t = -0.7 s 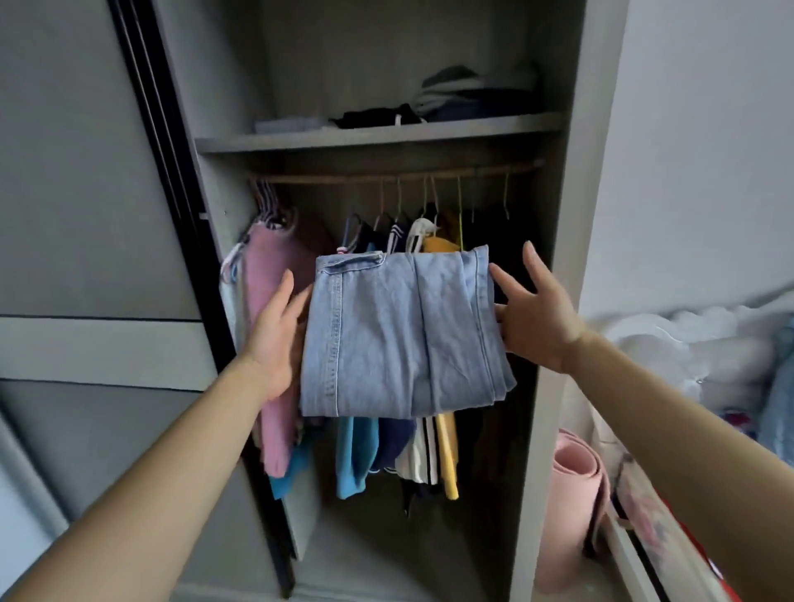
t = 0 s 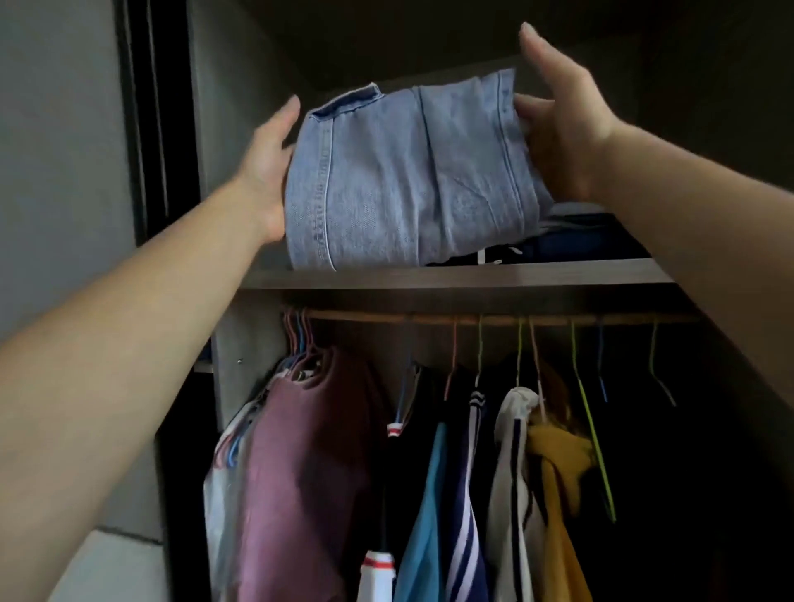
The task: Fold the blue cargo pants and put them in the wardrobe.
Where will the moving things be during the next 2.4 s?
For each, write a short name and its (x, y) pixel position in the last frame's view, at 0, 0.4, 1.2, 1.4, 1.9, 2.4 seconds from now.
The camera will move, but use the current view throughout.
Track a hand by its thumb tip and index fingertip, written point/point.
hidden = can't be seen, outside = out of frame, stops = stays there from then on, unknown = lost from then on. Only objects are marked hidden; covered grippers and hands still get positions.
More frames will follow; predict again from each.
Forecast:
folded blue denim cargo pants: (413, 177) (388, 179) (343, 235) (343, 238) (355, 239) (342, 233)
left hand: (303, 101)/(347, 138) (320, 154)/(328, 164) (318, 200)/(316, 205) (342, 205)/(334, 203) (349, 238)/(348, 224) (350, 210)/(347, 216)
right hand: (517, 41)/(463, 116) (430, 127)/(420, 139) (388, 222)/(391, 226) (372, 215)/(386, 220) (369, 234)/(378, 214) (400, 200)/(410, 180)

